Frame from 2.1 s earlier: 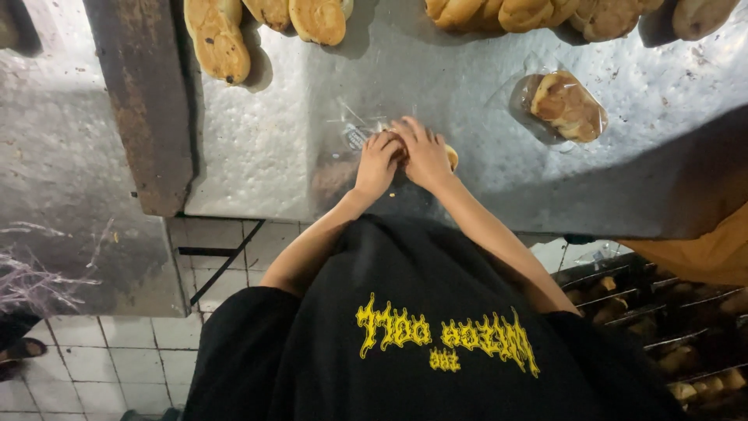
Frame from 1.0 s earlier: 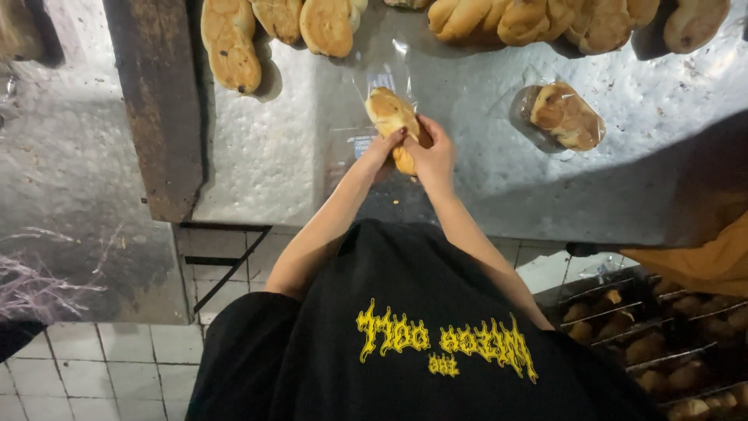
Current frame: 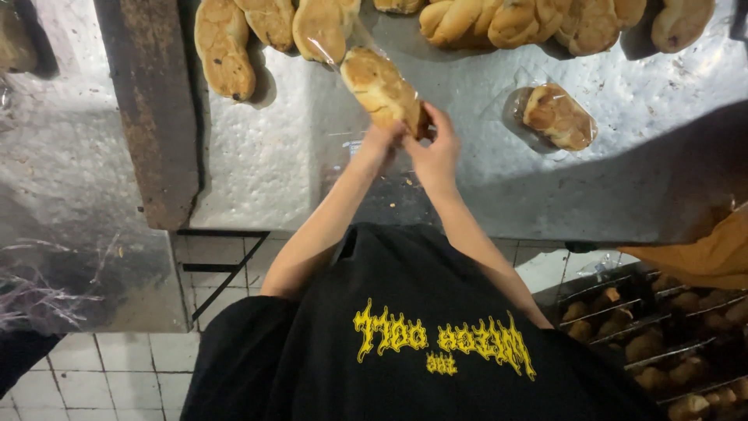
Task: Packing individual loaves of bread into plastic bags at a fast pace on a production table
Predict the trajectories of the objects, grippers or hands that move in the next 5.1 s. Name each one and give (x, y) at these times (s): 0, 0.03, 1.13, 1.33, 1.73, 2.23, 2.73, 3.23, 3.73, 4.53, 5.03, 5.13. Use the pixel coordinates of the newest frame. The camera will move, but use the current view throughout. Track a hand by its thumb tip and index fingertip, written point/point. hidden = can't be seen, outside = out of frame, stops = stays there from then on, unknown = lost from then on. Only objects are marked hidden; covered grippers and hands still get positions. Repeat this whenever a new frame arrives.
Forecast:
braided bread loaf: (383, 91) (383, 91) (99, 113) hidden hidden hidden hidden hidden hidden hidden hidden hidden
clear plastic bag: (369, 80) (372, 81) (70, 112) hidden hidden hidden hidden hidden hidden hidden hidden hidden
bagged bread loaf: (559, 117) (559, 117) (549, 114) (452, 124) (289, 145) (13, 180) stops
braided bread loaf: (226, 48) (226, 48) (226, 48) (226, 48) (226, 48) (326, 114) (390, 134) (468, 132) (477, 137) (434, 143) (420, 147) (418, 151)
clear plastic bag: (360, 154) (360, 154) (360, 154) (360, 154) (360, 154) (360, 154) (351, 158) (360, 149) (363, 144) (361, 150) (366, 126) (397, 90)
left hand: (401, 111)/(402, 108) (408, 115)/(408, 110) (70, 148)/(70, 133) outside (245, 107)/(199, 94) (359, 141)/(310, 132) (373, 200)/(374, 169) (356, 189)/(360, 164) (408, 141)/(396, 132) (398, 141)/(394, 135) (407, 156)/(403, 149) (394, 155)/(387, 150)
right hand: (396, 131)/(423, 103) (399, 127)/(425, 101) (530, 124)/(569, 80) (450, 122)/(448, 102) (415, 79)/(410, 69) (391, 137)/(405, 124) (376, 143)/(385, 103) (441, 146)/(470, 105) (445, 147)/(468, 112) (418, 172)/(406, 129) (410, 146)/(415, 123) (406, 141)/(422, 124)

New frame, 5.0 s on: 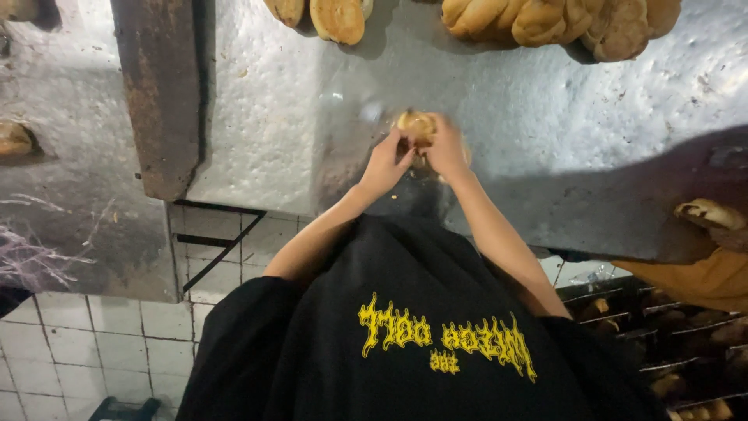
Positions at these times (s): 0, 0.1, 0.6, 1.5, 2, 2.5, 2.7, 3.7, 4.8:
braided bread loaf: (428, 141) (426, 146) (412, 147) (411, 158) (412, 149) (402, 147) (404, 146) (401, 119) (405, 74)
clear plastic bag: (374, 115) (410, 80) (407, 74) (410, 80) (407, 77) (396, 72) (395, 76) (378, 71) (395, 47)
left hand: (413, 150)/(410, 142) (400, 147)/(394, 141) (402, 105)/(414, 102) (387, 140)/(394, 137) (397, 129)/(390, 118) (380, 146)/(384, 147) (379, 150)/(380, 145) (400, 125)/(407, 119) (421, 88)/(422, 84)
right hand: (417, 139)/(426, 116) (415, 133)/(433, 118) (398, 148)/(430, 113) (404, 158)/(440, 132) (402, 156)/(432, 120) (389, 168)/(425, 130) (395, 167)/(427, 128) (400, 123)/(416, 109) (404, 114)/(441, 79)

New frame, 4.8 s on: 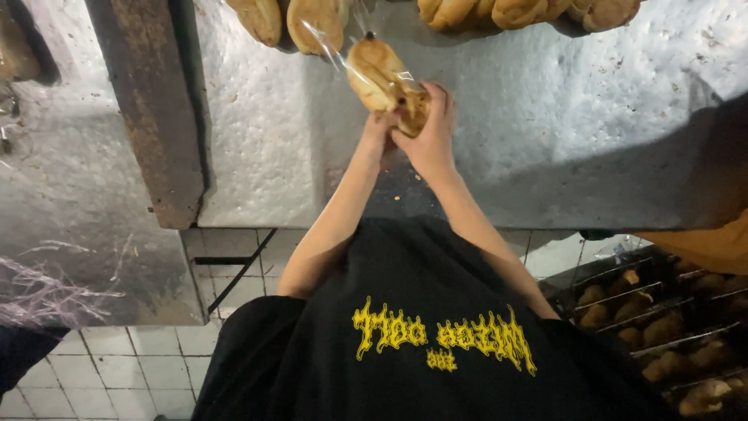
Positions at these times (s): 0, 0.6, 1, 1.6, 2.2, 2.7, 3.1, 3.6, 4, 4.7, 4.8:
braided bread loaf: (386, 85) (391, 71) (399, 90) (393, 96) (408, 92) (410, 116) (336, 109) (170, 71) outside stops
clear plastic bag: (368, 64) (378, 57) (395, 77) (393, 82) (405, 80) (410, 112) (332, 109) (166, 68) outside stops
stack of printed plastic bags: hidden hidden hidden hidden hidden hidden hidden hidden hidden (395, 143) (393, 159)
clear outer wrapper of bag pack: hidden hidden hidden hidden hidden hidden hidden hidden hidden (395, 143) (393, 159)
left hand: (405, 93)/(407, 87) (422, 105)/(415, 90) (409, 116)/(413, 125) (370, 139)/(366, 122) (383, 111)/(389, 117) (371, 120)/(375, 139) (285, 110)/(294, 115) (78, 61)/(50, 21) (212, 34)/outside (387, 162)/(373, 163) (382, 175)/(374, 173)
right hand: (392, 123)/(422, 84) (410, 113)/(430, 98) (408, 127)/(421, 105) (406, 130)/(417, 115) (438, 107)/(434, 114) (447, 110)/(448, 125) (404, 107)/(394, 113) unknown

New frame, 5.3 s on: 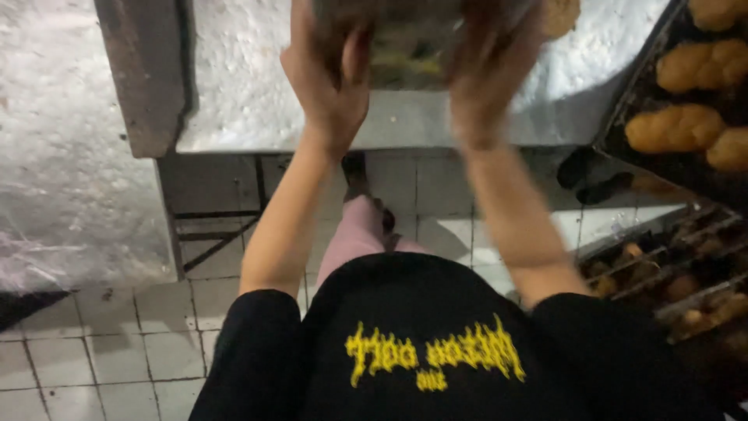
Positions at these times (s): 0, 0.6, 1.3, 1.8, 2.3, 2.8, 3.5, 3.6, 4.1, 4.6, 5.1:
stack of printed plastic bags: (409, 35) (372, 106) (361, 173) (355, 208) (376, 285) (374, 235) (374, 211) (374, 207) (374, 180) (354, 242) (342, 166)
clear outer wrapper of bag pack: (409, 35) (372, 106) (361, 173) (355, 208) (376, 285) (374, 235) (374, 211) (374, 207) (374, 180) (354, 242) (342, 166)
left hand: (346, 54)/(314, 17) (331, 161)/(326, 143) unknown
right hand: (457, 44)/(443, 52) (430, 150)/(413, 146) unknown

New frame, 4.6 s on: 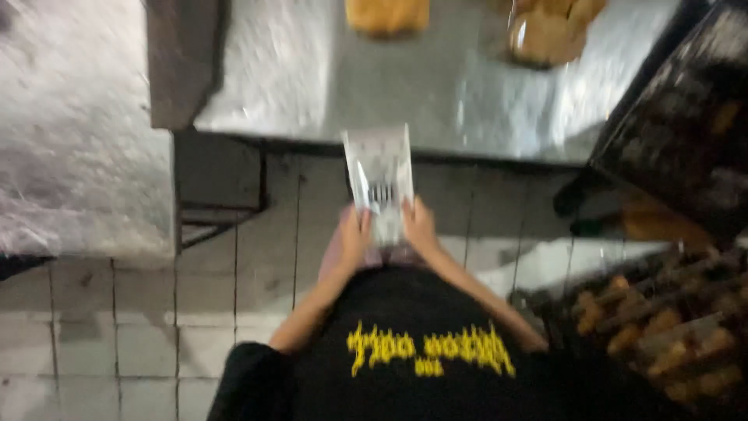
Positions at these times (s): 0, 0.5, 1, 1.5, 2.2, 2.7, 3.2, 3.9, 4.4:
stack of printed plastic bags: (381, 187) (394, 83) (409, 14) outside (420, 18) outside outside outside outside
clear outer wrapper of bag pack: (381, 187) (394, 83) (409, 14) outside (420, 18) outside outside outside outside
left hand: (370, 223)/(366, 215) (369, 77)/(367, 77) (375, 8)/outside outside outside outside outside outside outside
right hand: (404, 214)/(408, 211) (463, 73)/(469, 40) outside outside outside (557, 13)/(575, 10) outside outside outside

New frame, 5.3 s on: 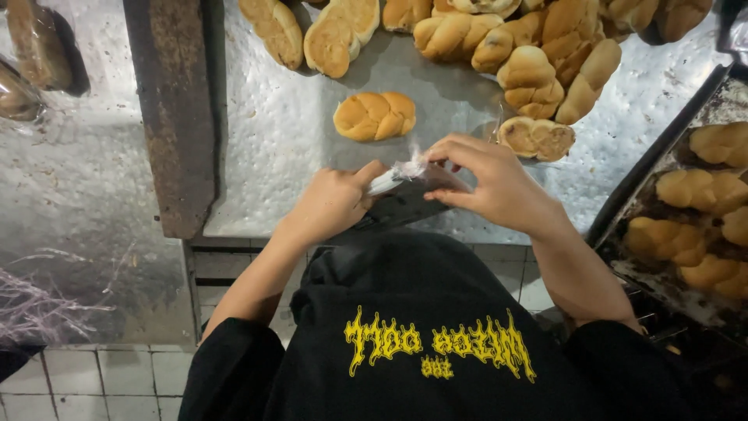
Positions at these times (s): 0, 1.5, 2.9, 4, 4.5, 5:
stack of printed plastic bags: (400, 191) (405, 208) (404, 206) (434, 169) (446, 120) (342, 183)
clear outer wrapper of bag pack: (400, 191) (405, 208) (404, 215) (336, 239) (233, 303) hidden
left hand: (366, 194)/(378, 173) (375, 208)/(382, 190) (366, 203)/(372, 197) (345, 223)/(343, 211) (223, 271)/(210, 262) (317, 188)/(309, 193)
right hand: (431, 193)/(424, 163) (423, 210)/(432, 219) (451, 215)/(460, 205) (504, 119)/(500, 115) (501, 90)/(498, 76) (377, 206)/(372, 207)

